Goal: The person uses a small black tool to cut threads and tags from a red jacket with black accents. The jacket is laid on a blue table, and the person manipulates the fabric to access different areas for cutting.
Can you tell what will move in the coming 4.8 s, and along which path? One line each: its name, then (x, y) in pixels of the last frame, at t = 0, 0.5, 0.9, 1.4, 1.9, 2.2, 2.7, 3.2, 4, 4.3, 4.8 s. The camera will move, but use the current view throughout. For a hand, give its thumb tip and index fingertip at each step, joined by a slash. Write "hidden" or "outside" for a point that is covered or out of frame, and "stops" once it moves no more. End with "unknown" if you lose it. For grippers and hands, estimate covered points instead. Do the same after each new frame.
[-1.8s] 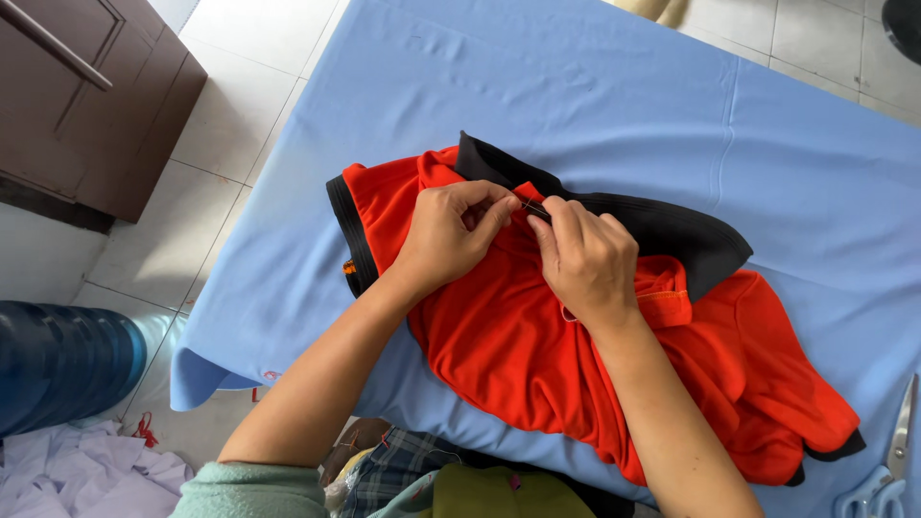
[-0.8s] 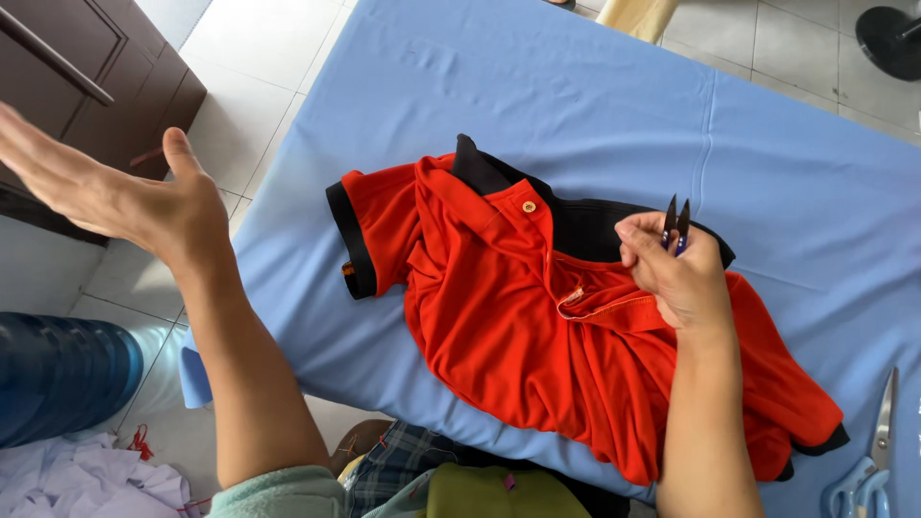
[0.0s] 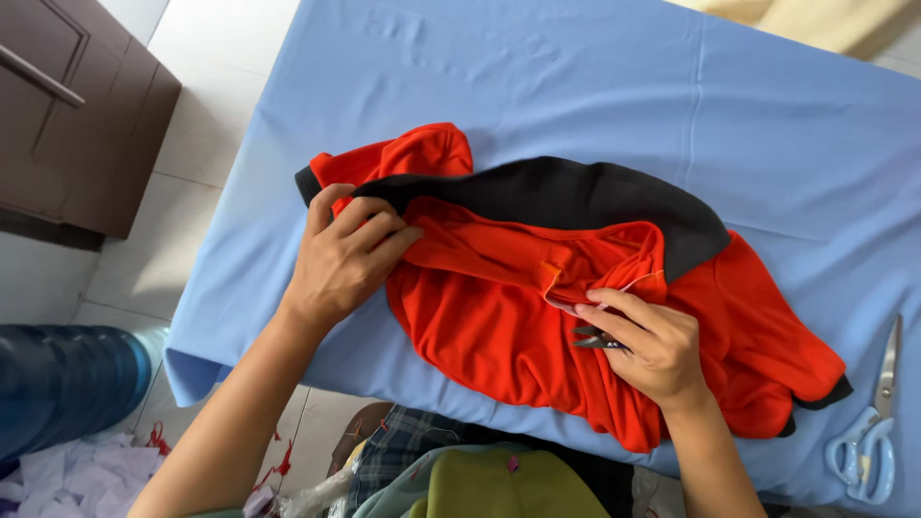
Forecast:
small black thread snips: (602, 340) (576, 287) (605, 299) (602, 298) (596, 304) (579, 332) (563, 288) (555, 284) (568, 289) stops
left hand: (399, 228)/(413, 234) (477, 290)/(450, 301) (488, 290)/(477, 288) (559, 276)/(558, 277) (538, 269)/(540, 274) (538, 270)/(538, 277) (539, 273)/(537, 273) (538, 277)/(537, 279) (492, 258)/(499, 253) (501, 259)/(499, 260) (485, 244)/(486, 251)
right hand: (605, 313)/(579, 310) (544, 285)/(562, 285) (564, 289)/(575, 303) (559, 289)/(568, 301) (555, 292)/(567, 298) (554, 332)/(556, 321) (553, 298)/(570, 294) (550, 295)/(563, 291) (554, 296)/(571, 296) stops

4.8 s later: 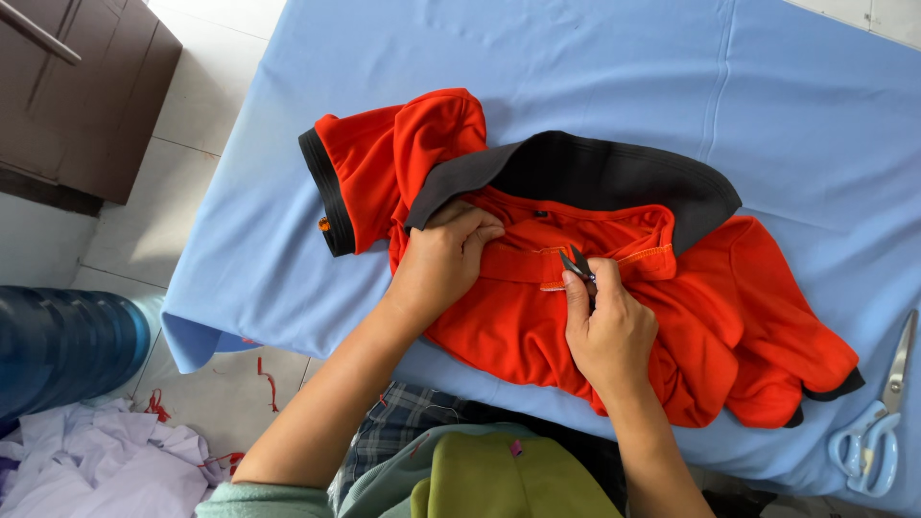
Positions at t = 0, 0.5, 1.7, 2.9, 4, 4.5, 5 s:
red polo shirt with black collar and cuffs: (576, 273) (575, 271) (569, 272) (560, 268) (556, 270) (550, 269) (548, 272)
small black thread snips: (580, 269) (582, 270) (575, 267) (511, 271) (511, 268) (452, 257) (488, 232)
left hand: (498, 218)/(498, 226) (516, 245)/(511, 257) (437, 205)/(448, 224) (484, 261)/(474, 260) (410, 213)/(421, 223) (420, 215)/(429, 222) (419, 247)/(422, 249)
right hand: (567, 276)/(582, 276) (568, 276)/(581, 275) (564, 275)/(572, 278) (509, 283)/(523, 278) (507, 280)/(519, 277) (448, 269)/(461, 261) (493, 238)/(483, 261)

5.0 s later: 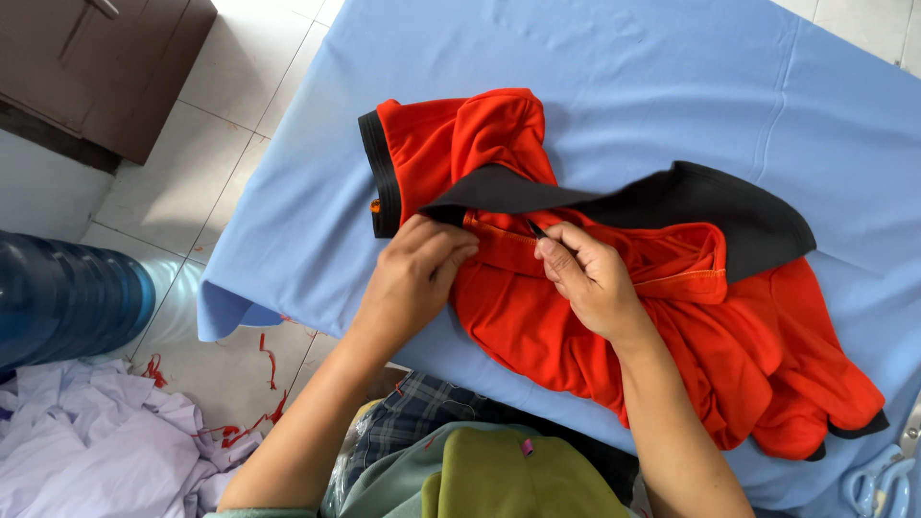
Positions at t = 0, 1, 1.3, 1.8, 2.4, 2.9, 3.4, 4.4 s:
red polo shirt with black collar and cuffs: (612, 281) (609, 281) (608, 282) (613, 282) (626, 285) (624, 280) (625, 284) (628, 297)
small black thread snips: (540, 233) (493, 255) (526, 233) (713, 227) (710, 218) (724, 215) (582, 287) (781, 235)
left hand: (475, 241)/(476, 243) (473, 245)/(462, 250) (445, 234)/(448, 249) (119, 323)/(152, 344) (545, 284)/(545, 268) (538, 262)/(537, 265) (540, 266)/(533, 265) (363, 395)/(382, 403)
right hand: (545, 240)/(530, 262) (492, 266)/(504, 265) (527, 247)/(524, 251) (706, 228)/(684, 237) (697, 206)/(664, 219) (707, 205)/(678, 220) (569, 296)/(577, 280) (817, 222)/(762, 221)

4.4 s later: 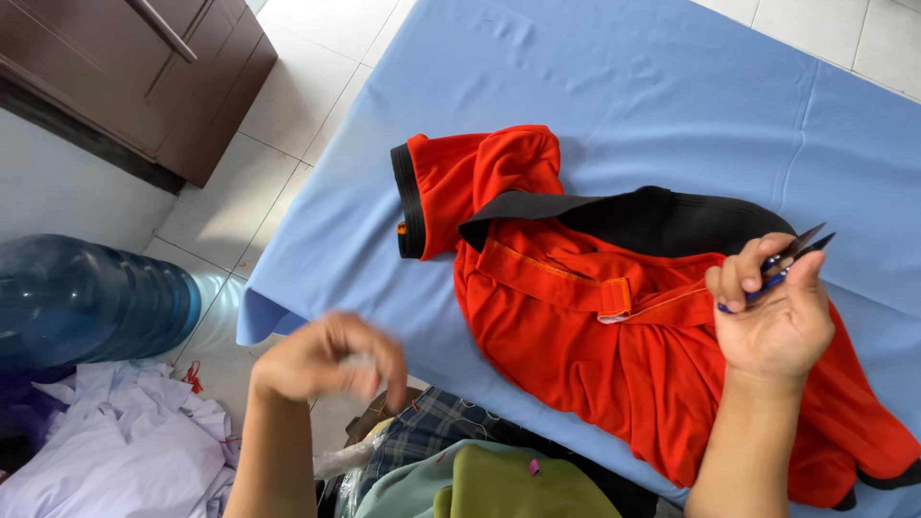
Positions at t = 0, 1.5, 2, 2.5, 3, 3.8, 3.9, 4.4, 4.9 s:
red polo shirt with black collar and cuffs: (633, 319) (648, 315) (870, 305) (886, 142) (776, 168) (771, 186) (783, 180) (793, 162) (801, 165)
small black thread snips: (780, 265) (773, 272) outside outside outside outside (897, 362) (916, 268) (917, 273)
left hand: (377, 388)/(394, 400) (533, 187)/(511, 209) outside outside (714, 301)/(691, 301) (596, 156)/(565, 106) (595, 153)/(580, 114) (506, 122)/(517, 122) (191, 131)/(156, 152)
right hand: (813, 252)/(762, 251) (706, 274)/(751, 257) unknown

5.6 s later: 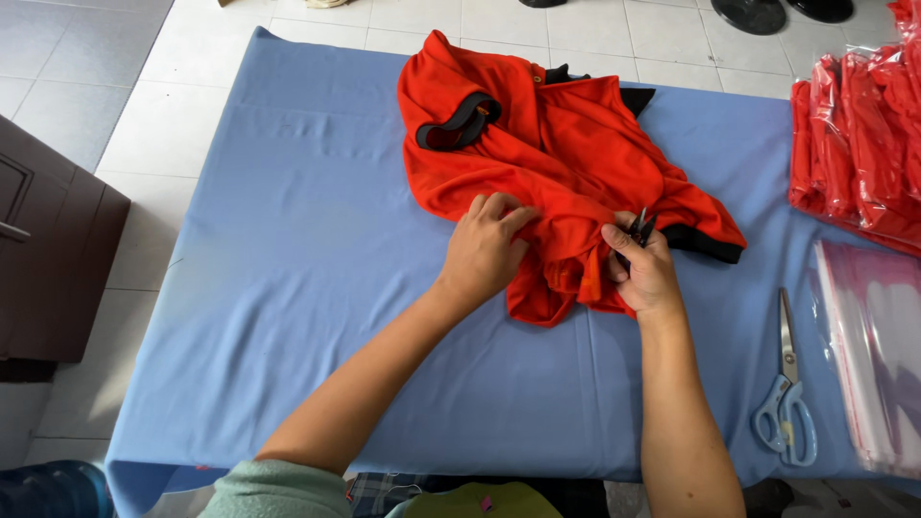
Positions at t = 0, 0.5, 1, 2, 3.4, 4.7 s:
red polo shirt with black collar and cuffs: (554, 173) (555, 186) (523, 225) (511, 214) stops
small black thread snips: (636, 235) (676, 241) (723, 249) (555, 272) (465, 262) (445, 264)
left hand: (518, 238)/(531, 213) (443, 154)/(462, 160) (320, 246)/(327, 267) (414, 299)/(383, 229) (422, 251)/(420, 254) (419, 238)/(422, 244)
right hand: (605, 227)/(606, 221) (514, 314)/(534, 248) (695, 247)/(700, 265) (519, 285)/(522, 268) (438, 264)/(442, 263) (434, 265)/(439, 266)

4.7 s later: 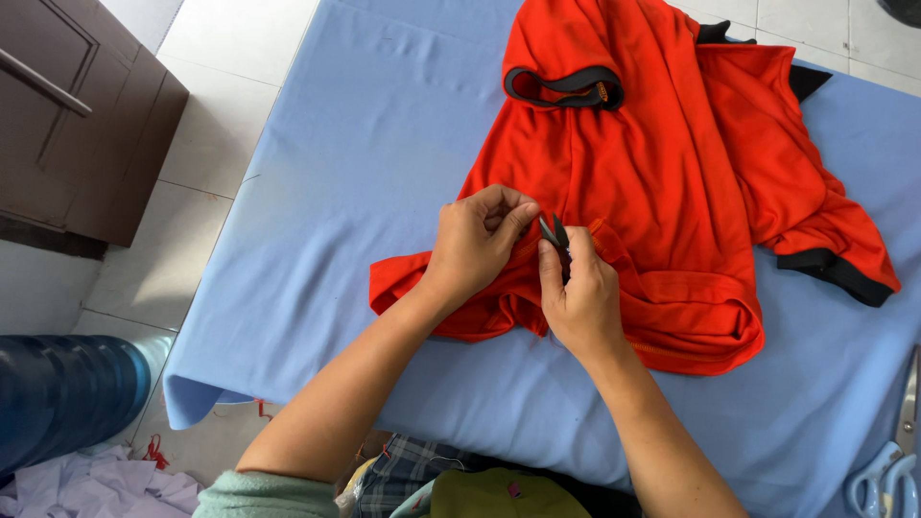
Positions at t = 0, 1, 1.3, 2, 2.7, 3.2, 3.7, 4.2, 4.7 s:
small black thread snips: (557, 240) (552, 231) (601, 226) (684, 249) (740, 230) (628, 264) (659, 238) (628, 278) (631, 280)
left hand: (533, 204)/(533, 211) (543, 214)/(541, 219) (530, 200)/(530, 212) (454, 179)/(406, 105) (380, 166)/(391, 106) (538, 319)/(524, 309) (501, 260)/(505, 242) (539, 299)/(544, 251) (561, 273)/(551, 269)
right hand: (545, 239)/(548, 241) (546, 239)/(553, 244) (588, 226)/(582, 241) (623, 260)/(632, 247) (729, 208)/(721, 177) (603, 279)/(598, 271) (621, 237)/(621, 227) (592, 286)/(589, 253) (593, 286)/(589, 257)

